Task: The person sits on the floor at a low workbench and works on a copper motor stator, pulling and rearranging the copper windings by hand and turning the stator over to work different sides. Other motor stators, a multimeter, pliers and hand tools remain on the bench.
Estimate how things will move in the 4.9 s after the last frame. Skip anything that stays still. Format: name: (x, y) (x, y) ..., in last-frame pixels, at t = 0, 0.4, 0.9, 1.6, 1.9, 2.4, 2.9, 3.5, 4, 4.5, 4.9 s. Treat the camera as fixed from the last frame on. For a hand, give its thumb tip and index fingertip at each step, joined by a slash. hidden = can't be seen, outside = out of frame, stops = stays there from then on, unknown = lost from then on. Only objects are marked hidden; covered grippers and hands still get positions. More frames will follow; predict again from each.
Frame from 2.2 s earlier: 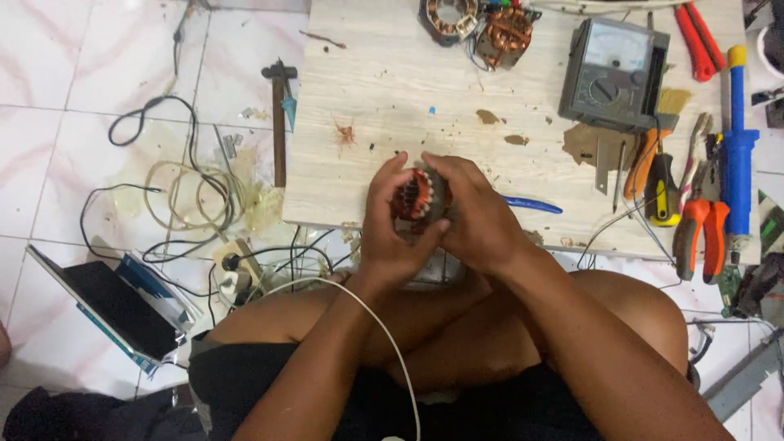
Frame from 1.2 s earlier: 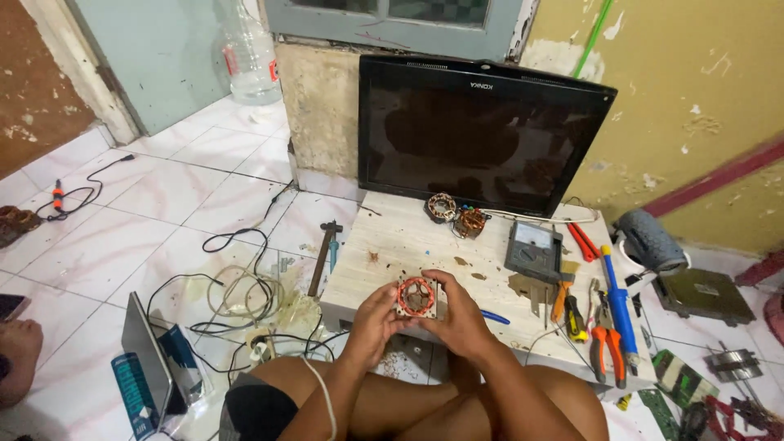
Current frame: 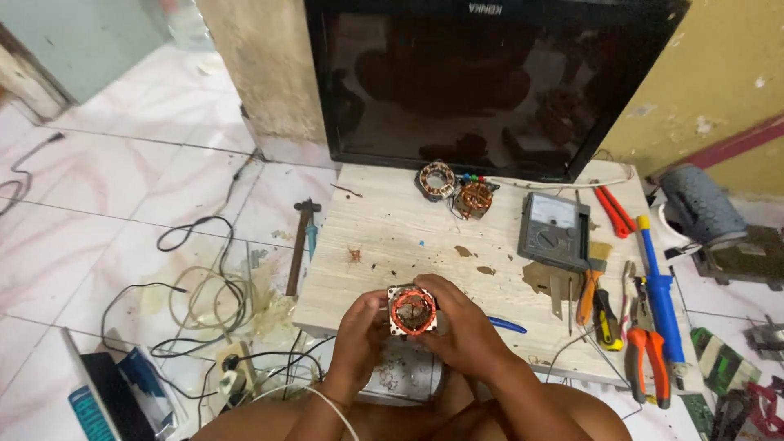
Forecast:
motor stator with reddish copper windings: (413, 311) (423, 285) (420, 262) (421, 266) (424, 267) (421, 271) (425, 270) stops
left hand: (376, 303)/(392, 295) (407, 297)/(406, 268) (392, 242)/(420, 232) (395, 256)/(418, 233) (401, 257)/(420, 238) (404, 259)/(418, 244) stops
right hand: (419, 342)/(418, 283) (419, 314)/(432, 250) (410, 296)/(432, 239) (422, 284)/(421, 279) (416, 283)/(415, 278) (419, 287)/(418, 285) (422, 291)/(421, 289) (430, 281)/(432, 279) (424, 278)/(423, 272) (429, 282)/(430, 277) (430, 275)/(433, 268)

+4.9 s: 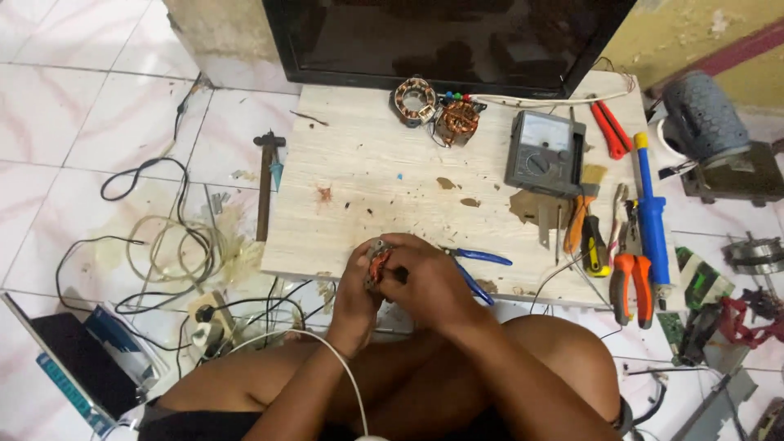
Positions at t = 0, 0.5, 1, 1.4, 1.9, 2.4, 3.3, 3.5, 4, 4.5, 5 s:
motor stator with reddish copper windings: (380, 265) (382, 269) (387, 269) (387, 269) (384, 270) (384, 274) (371, 209) (365, 198) (379, 213) (383, 215) (391, 216)
left hand: (360, 254)/(375, 240) (356, 257)/(379, 241) (363, 256)/(382, 237) (362, 260)/(376, 241) (363, 267)/(373, 244) (362, 268)/(372, 246) (355, 218)/(366, 193) (333, 188)/(361, 169) (357, 204)/(377, 187) (359, 217)/(369, 191) (350, 202)/(374, 198)
right hand: (380, 273)/(383, 265) (384, 281)/(379, 266) (389, 279)/(385, 272) (388, 277)/(389, 269) (384, 281)/(385, 271) (383, 281)/(386, 275) (403, 230)/(402, 210) (401, 208)/(403, 200) (390, 227)/(392, 213) (381, 253)/(411, 190) (391, 259)/(410, 179)

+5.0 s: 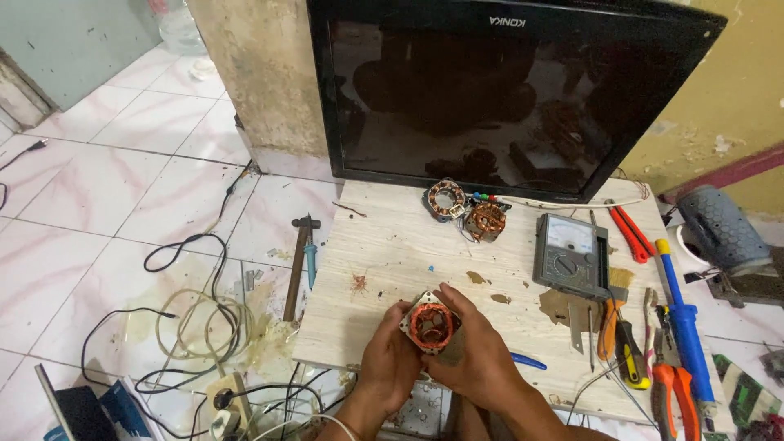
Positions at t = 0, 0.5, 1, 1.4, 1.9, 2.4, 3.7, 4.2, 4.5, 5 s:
motor stator with reddish copper windings: (430, 323) (427, 318) (418, 333) (409, 326) (415, 328) (421, 331) (425, 329) (425, 324) (420, 333) (423, 331)
left hand: (393, 307)/(415, 304) (399, 317)/(415, 294) (392, 314)/(414, 306) (379, 315)/(403, 296) (390, 321)/(411, 297) (394, 323)/(416, 302) (405, 336)/(418, 313) (405, 327)/(419, 308) (391, 323)/(408, 305) (395, 327)/(412, 306)
right hand: (427, 368)/(449, 289) (435, 362)/(450, 287) (447, 361)/(444, 293) (434, 351)/(434, 337) (421, 350)/(416, 342) (419, 348)/(416, 346) (417, 351)/(429, 359) (427, 347)/(432, 351) (449, 338)/(443, 330) (427, 351)/(421, 335)

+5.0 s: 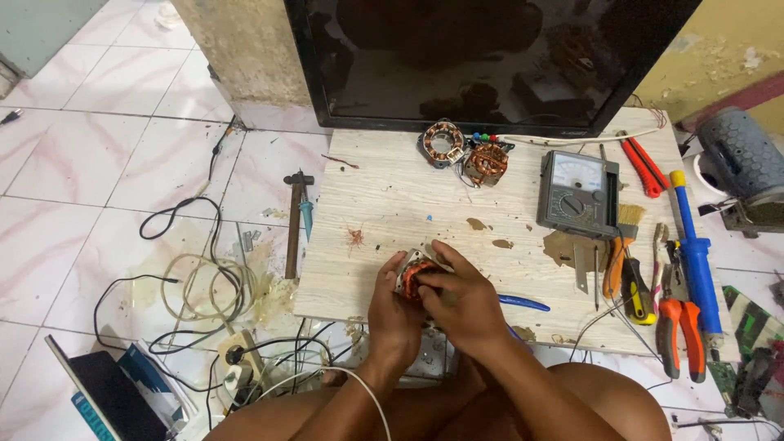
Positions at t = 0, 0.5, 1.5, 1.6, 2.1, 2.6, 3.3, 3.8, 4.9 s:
left hand: (391, 275)/(408, 252) (408, 272)/(416, 260) (412, 278)/(421, 266) (411, 277)/(419, 266) (414, 279)/(421, 267) (379, 266)/(394, 258) (388, 273)/(393, 262) (404, 280)/(408, 265) (410, 282)/(417, 265)
right hand: (424, 297)/(419, 280) (429, 301)/(428, 299) (425, 302)/(424, 295) (427, 303)/(422, 293) (427, 305)/(428, 302) (449, 284)/(439, 268) (415, 297)/(425, 284) (423, 302)/(421, 293) (433, 300)/(428, 290)

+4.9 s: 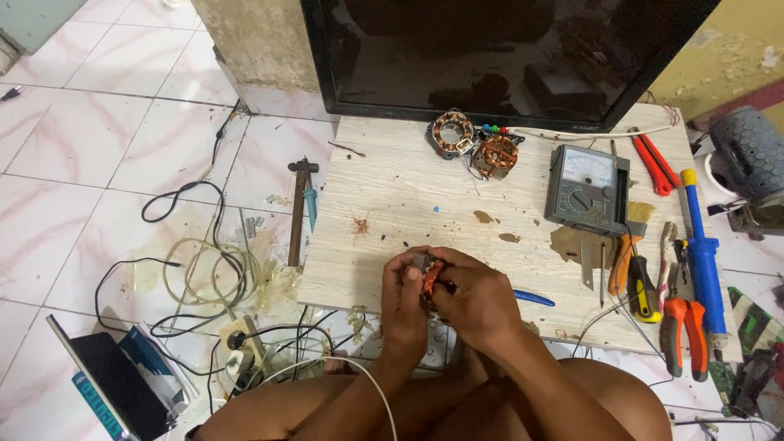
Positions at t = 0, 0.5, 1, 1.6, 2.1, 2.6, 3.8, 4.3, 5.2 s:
motor stator with reddish copper windings: (428, 276) (427, 276) (410, 270) (413, 275) (421, 269) (408, 263) (421, 270) stops
left hand: (414, 274)/(421, 256) (410, 270)/(418, 256) (382, 253)/(401, 239) (390, 257)/(403, 242) (389, 262)/(407, 242) (376, 240)/(418, 244) (399, 240)/(419, 246) (403, 246)/(432, 250) (397, 241)/(432, 249)
right hand: (437, 292)/(432, 282) (435, 292)/(433, 285) (431, 302)/(429, 274) (418, 306)/(424, 281) (429, 316)/(431, 246) (423, 306)/(428, 262) (419, 288)/(417, 284) (420, 293)/(420, 288) (431, 285)/(428, 283)

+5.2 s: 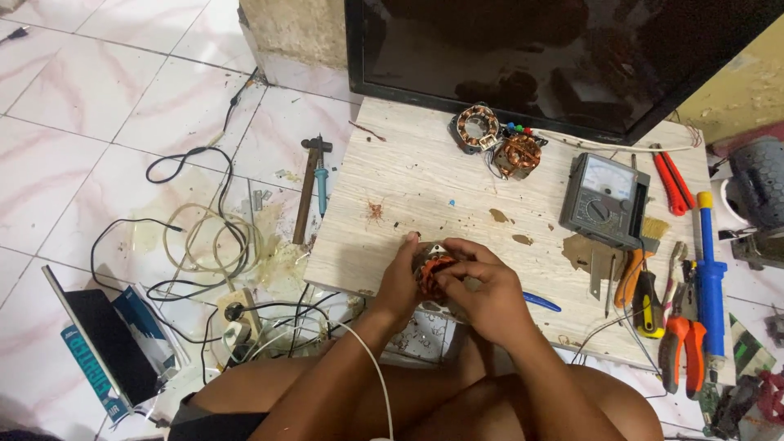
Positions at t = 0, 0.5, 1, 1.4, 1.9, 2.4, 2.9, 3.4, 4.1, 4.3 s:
left hand: (411, 233)/(444, 245) (412, 232)/(439, 243) (416, 234)/(449, 246) (414, 237)/(448, 248) (412, 236)/(449, 247) (416, 237)/(453, 248) (396, 232)/(444, 243) (397, 235)/(444, 243) (410, 239)/(446, 227) (413, 235)/(449, 226)
right hand: (442, 282)/(439, 279) (431, 290)/(431, 283) (439, 288)/(442, 282) (441, 287)/(448, 280) (440, 288)/(449, 282) (440, 285)/(447, 281) (461, 276)/(460, 271) (438, 283)/(444, 277) (438, 298)/(471, 223) (445, 299)/(474, 222)

